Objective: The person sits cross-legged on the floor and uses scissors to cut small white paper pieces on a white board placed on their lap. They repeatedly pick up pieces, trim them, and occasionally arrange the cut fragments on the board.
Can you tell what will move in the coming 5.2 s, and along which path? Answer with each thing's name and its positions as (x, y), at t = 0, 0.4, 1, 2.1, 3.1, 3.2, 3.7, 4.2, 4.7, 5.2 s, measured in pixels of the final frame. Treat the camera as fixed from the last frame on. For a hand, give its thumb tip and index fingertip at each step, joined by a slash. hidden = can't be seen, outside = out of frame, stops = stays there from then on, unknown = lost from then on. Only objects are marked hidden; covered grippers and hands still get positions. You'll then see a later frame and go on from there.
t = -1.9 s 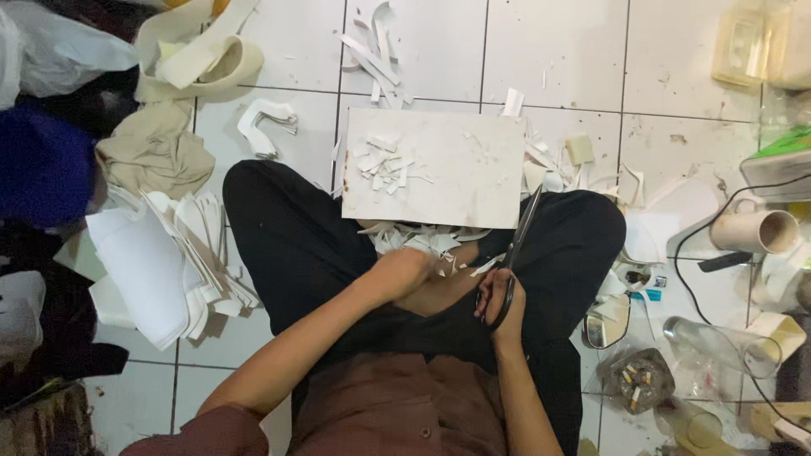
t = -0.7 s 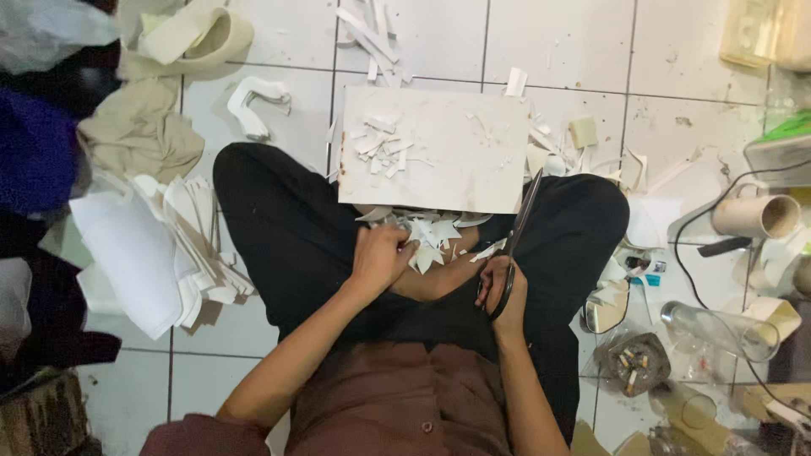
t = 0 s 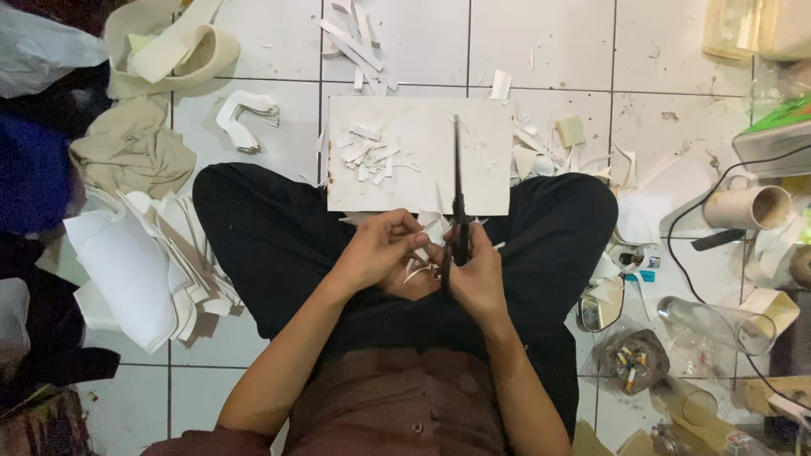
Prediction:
black-handled scissors: (459, 213) (471, 226) (496, 227) (531, 251) (509, 251) (493, 259) (447, 283) (444, 272) stops
large white paper offcut: (422, 243) (412, 204) (417, 232) (471, 280) (462, 291) (457, 284) (459, 291) stops
left hand: (427, 239)/(425, 236) (404, 209)/(404, 191) (410, 227)/(414, 216) (415, 181)/(424, 171) (481, 118)/(490, 115) (470, 141)/(495, 123) (417, 168)/(415, 159) (376, 156)/(371, 146) (340, 146)/(339, 145) (361, 149)/(361, 146)
right hand: (425, 248)/(447, 241) (455, 260)/(474, 259) (452, 251)/(473, 249) (482, 257)/(498, 269) (468, 271)/(483, 279) (460, 276)/(476, 279) (454, 315)/(468, 292) (472, 274)/(476, 270) (418, 167)/(421, 160) (408, 154)/(409, 150)

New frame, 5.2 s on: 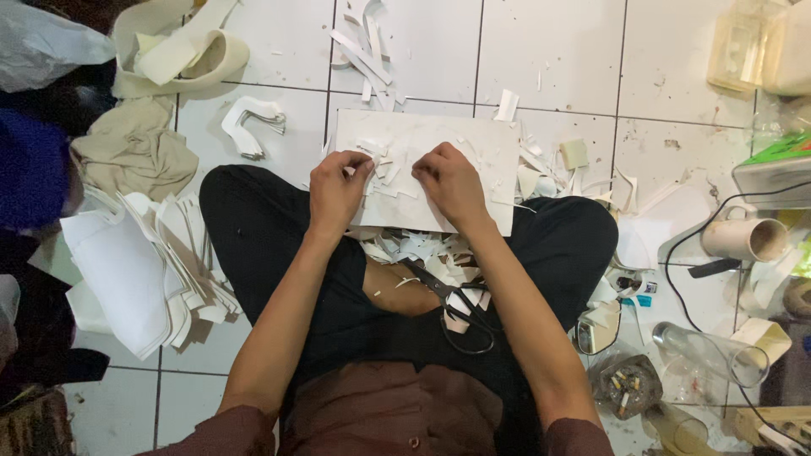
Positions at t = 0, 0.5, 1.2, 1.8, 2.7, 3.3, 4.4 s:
left hand: (369, 163)/(369, 159) (376, 171)/(375, 167) (376, 175)/(370, 172) (377, 173)/(372, 173) (396, 194)/(393, 193) (429, 221)/(433, 207) (443, 241)/(462, 209)
right hand: (415, 170)/(417, 165) (483, 134)/(486, 132) (459, 138)/(464, 138) (520, 122)/(519, 119) (497, 147)/(502, 150) (512, 136)/(516, 135) (507, 172)/(515, 175)

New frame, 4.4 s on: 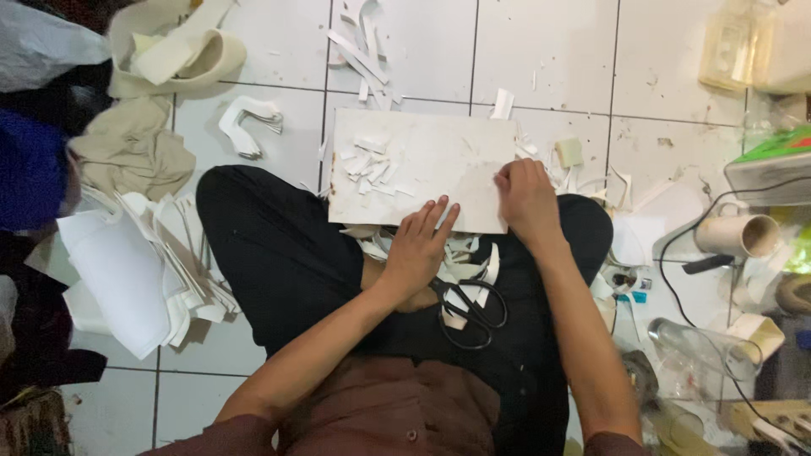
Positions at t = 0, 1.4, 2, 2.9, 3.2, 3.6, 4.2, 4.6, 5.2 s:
left hand: (440, 240)/(458, 208) (372, 170)/(360, 159) (349, 165)/(352, 159) (353, 163)/(354, 160) (352, 166)/(356, 158) (360, 174)/(370, 162) (353, 177)/(374, 170) (353, 175)/(355, 160) (362, 167)/(362, 165)
right hand: (503, 171)/(511, 174) (391, 160)/(390, 153) (391, 166)/(390, 160) (370, 160)/(371, 158) (496, 104)/(503, 85) (426, 157)/(433, 148) (425, 188)/(425, 180) (445, 180)/(437, 170) (449, 151)/(464, 131)

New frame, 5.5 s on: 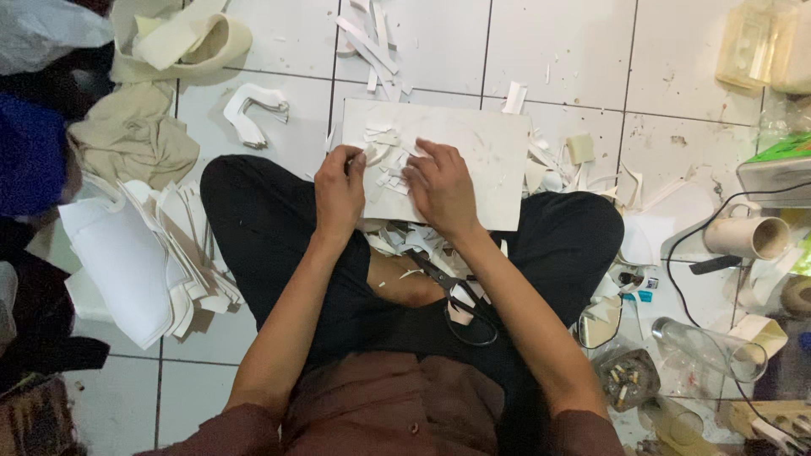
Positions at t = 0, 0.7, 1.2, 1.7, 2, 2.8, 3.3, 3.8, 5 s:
bunch of small white paper strips: (388, 158) (398, 157) (407, 158) (411, 168) (408, 171) (411, 175) (415, 174) (399, 169) (394, 165)
left hand: (362, 158)/(361, 158) (380, 175)/(379, 167) (391, 150)/(387, 138) (398, 171)/(411, 153) (375, 162)/(372, 144) (386, 165)/(389, 153) (393, 164)/(389, 154) (385, 187)/(386, 141) (382, 179)/(381, 166)
right hand: (406, 170)/(409, 162) (444, 153)/(441, 148) (427, 148)/(433, 130) (455, 152)/(449, 146) (460, 156)/(454, 148) (444, 165)/(439, 154) (459, 172)/(462, 165) (428, 162)/(422, 152) (429, 160)/(428, 151)

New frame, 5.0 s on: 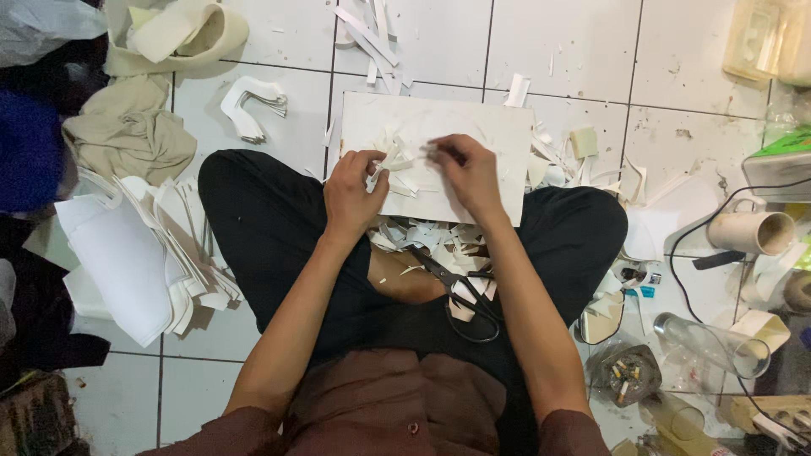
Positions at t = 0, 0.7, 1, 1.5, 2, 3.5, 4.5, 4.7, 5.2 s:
bunch of small white paper strips: (395, 158) (394, 156) (396, 157) (395, 156) (395, 155) (395, 150) (389, 146) stops
right hand: (430, 153)/(430, 144) (418, 188)/(422, 176) (426, 176)/(433, 172) (451, 169)/(451, 164) (460, 174)/(460, 171) (407, 191)/(409, 179) (405, 167)/(409, 161) (414, 159)/(420, 146) (418, 153)/(425, 150)

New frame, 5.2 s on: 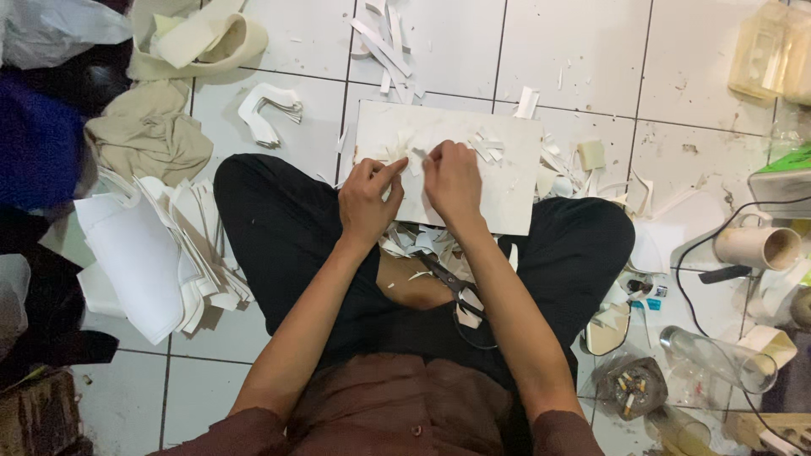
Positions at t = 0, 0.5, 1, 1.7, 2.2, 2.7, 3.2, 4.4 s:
left hand: (394, 178)/(406, 164) (393, 178)/(404, 166) (392, 178)/(402, 164) (394, 181)/(412, 162) (391, 181)/(405, 169) (384, 172)/(390, 167) (387, 173)/(383, 169) (380, 162)/(379, 165)
right hand: (429, 162)/(436, 159) (420, 143)/(413, 132) (429, 164)/(428, 159) (431, 177)/(436, 170) (439, 149)/(446, 130) (445, 139)/(448, 137) (396, 160)/(405, 153) (472, 140)/(472, 139)

